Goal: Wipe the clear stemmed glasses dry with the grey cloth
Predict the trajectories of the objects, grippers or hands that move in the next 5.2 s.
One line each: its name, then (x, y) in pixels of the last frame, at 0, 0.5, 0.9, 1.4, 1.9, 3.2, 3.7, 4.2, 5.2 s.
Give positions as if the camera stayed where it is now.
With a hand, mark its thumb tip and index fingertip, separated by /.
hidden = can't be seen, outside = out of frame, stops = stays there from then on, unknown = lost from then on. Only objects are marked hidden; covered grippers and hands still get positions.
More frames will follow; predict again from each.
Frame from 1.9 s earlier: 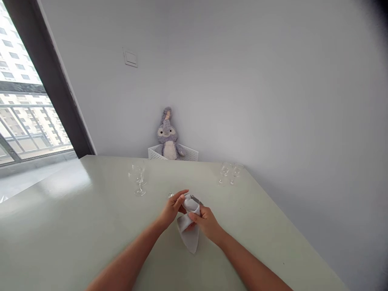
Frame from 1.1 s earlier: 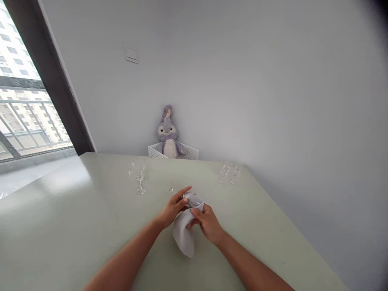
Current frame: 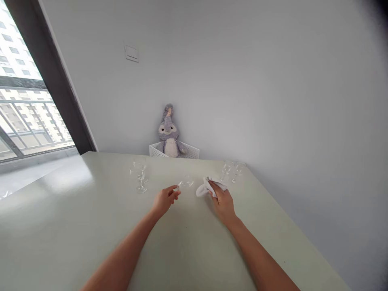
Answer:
grey cloth: (207, 188) (201, 198) (202, 206) (197, 216) (197, 202) (191, 229) (197, 243) stops
clear stemmed glass: (184, 185) (200, 210) (200, 197) (196, 194) (184, 198) (182, 200) (182, 197) (213, 175) (214, 171)
left hand: (179, 192)/(180, 188) (196, 215)/(197, 210) (194, 206)/(194, 192) (195, 206)/(193, 191) (187, 195)/(180, 188) (187, 204)/(174, 188) (189, 203)/(175, 184) (189, 205)/(187, 194) (186, 199)/(184, 192)
right hand: (210, 194)/(205, 185) (203, 198)/(199, 200) (214, 192)/(199, 191) (196, 203)/(192, 203) (198, 205)/(195, 200) (193, 205)/(187, 208) (188, 209)/(185, 206) (210, 182)/(209, 186) (202, 199)/(201, 204)

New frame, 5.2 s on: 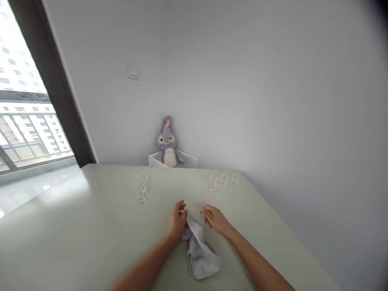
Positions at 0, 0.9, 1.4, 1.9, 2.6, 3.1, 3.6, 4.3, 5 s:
grey cloth: (200, 253) (200, 241) (185, 222) (186, 227) (189, 230) (188, 228) (190, 224) (196, 219) (199, 203)
clear stemmed glass: (141, 192) (145, 189) (180, 200) (184, 203) (187, 206) (188, 208) (188, 208) (193, 214) (194, 208)
left hand: (187, 210)/(185, 203) (140, 191)/(145, 192) (178, 199)/(178, 197) (187, 208)/(187, 199) (185, 209)/(189, 198) (187, 210)/(191, 200) (185, 208)/(188, 200) (186, 218)/(188, 214) (191, 220)/(190, 219)
right hand: (203, 209)/(201, 214) (204, 211)/(205, 218) (190, 210)/(186, 203) (194, 207)/(188, 210) (196, 211)/(192, 217) (195, 214)/(192, 220) (191, 221)/(189, 220) (202, 221)/(199, 223) (197, 207)/(192, 206)

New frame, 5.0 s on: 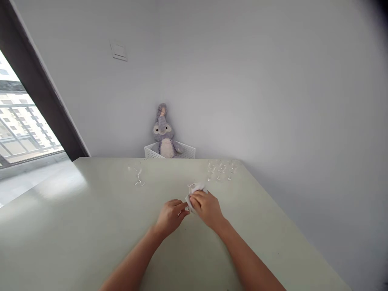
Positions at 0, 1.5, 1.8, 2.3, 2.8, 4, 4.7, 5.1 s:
grey cloth: (195, 195) (180, 210) (181, 217) (180, 238) (190, 248) (190, 248) (186, 248) (190, 247)
clear stemmed glass: (190, 200) (167, 195) (173, 197) (172, 198) (172, 197) (214, 179) stops
left hand: (187, 211)/(187, 211) (173, 193)/(170, 191) (177, 195)/(178, 192) (181, 201)/(168, 187) (179, 201)/(166, 184) (179, 198)/(176, 191) (127, 180)/(135, 182) (133, 174)/(139, 173)
right hand: (193, 199)/(189, 197) (183, 225)/(176, 213) (186, 213)/(181, 211) (186, 205)/(178, 210) (185, 207)/(182, 203) (213, 187)/(215, 186) (189, 215)/(195, 217) (193, 212)/(193, 209)

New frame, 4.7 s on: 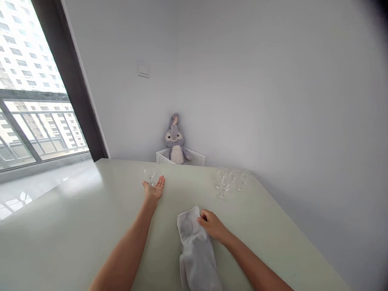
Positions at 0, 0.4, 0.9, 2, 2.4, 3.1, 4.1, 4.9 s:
grey cloth: (196, 249) (201, 247) (197, 223) (192, 224) (198, 220) (196, 223) (216, 197) (206, 207)
clear stemmed glass: (150, 178) (153, 176) (193, 195) (192, 206) (193, 203) (193, 201) (194, 198) (204, 201)
left hand: (142, 181)/(148, 183) (147, 175)/(153, 176) (189, 196)/(187, 192) (191, 200)/(194, 196) (194, 208)/(198, 199) (193, 206)/(196, 195) (186, 205)/(183, 209) (195, 209)/(197, 198)
right hand: (198, 219)/(204, 222) (203, 216)/(203, 215) (207, 197)/(202, 194) (193, 217)/(191, 216) (204, 206)/(198, 209) (199, 210)/(196, 207) (219, 206)/(209, 197) (217, 196)/(210, 198)

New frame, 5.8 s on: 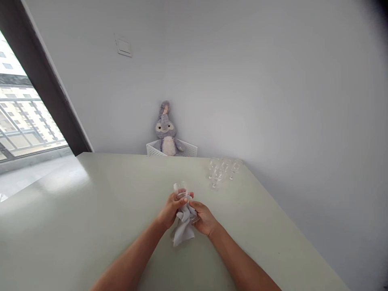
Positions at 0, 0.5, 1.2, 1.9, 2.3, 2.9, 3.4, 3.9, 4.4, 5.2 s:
grey cloth: (184, 224) (180, 203) (179, 245) (183, 249) (183, 249) (182, 248) (179, 248) (187, 232) (199, 203) (93, 183)
clear stemmed glass: (181, 192) (170, 192) (167, 185) (224, 186) (232, 178) (228, 178) stops
left hand: (187, 198)/(187, 191) (176, 190)/(170, 186) (175, 189)/(166, 180) (193, 210)/(192, 192) (191, 205)/(193, 202) (187, 204)/(192, 203) (182, 214)/(188, 210) (169, 189)/(177, 178) (209, 217)/(206, 200) (108, 184)/(100, 181)
right hand: (190, 200)/(185, 205) (180, 220)/(177, 213) (177, 216)/(174, 224) (211, 192)/(209, 193) (228, 184)/(228, 189) (228, 186)/(228, 186) (190, 236)/(194, 238) (192, 237)/(188, 228) (216, 209)/(212, 209) (215, 212)/(211, 213)

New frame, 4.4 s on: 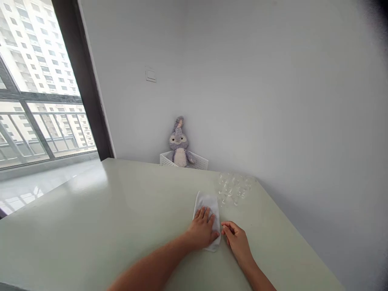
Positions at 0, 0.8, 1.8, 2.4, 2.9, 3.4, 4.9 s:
grey cloth: (207, 217) (113, 185) (202, 244) (210, 263) stops
clear stemmed glass: (222, 184) (222, 184) (222, 184) (222, 184) (223, 184) (190, 181) (146, 182)
clear stemmed glass: (226, 193) (226, 193) (226, 193) (214, 194) (176, 194) (161, 189) (141, 187)
clear stemmed glass: (238, 194) (238, 194) (238, 194) (238, 194) (238, 194) (238, 194) (215, 199)
left hand: (217, 234)/(214, 215) (125, 188)/(119, 184) (215, 259)/(215, 259) (189, 209)/(187, 203) (182, 202)/(171, 190) (161, 197)/(161, 192) (152, 201)/(143, 189)
right hand: (224, 226)/(220, 226) (223, 228)/(220, 230) (226, 216)/(224, 213) (210, 203)/(211, 195) (219, 191)/(225, 185) (186, 188)/(187, 182) (212, 206)/(213, 197)

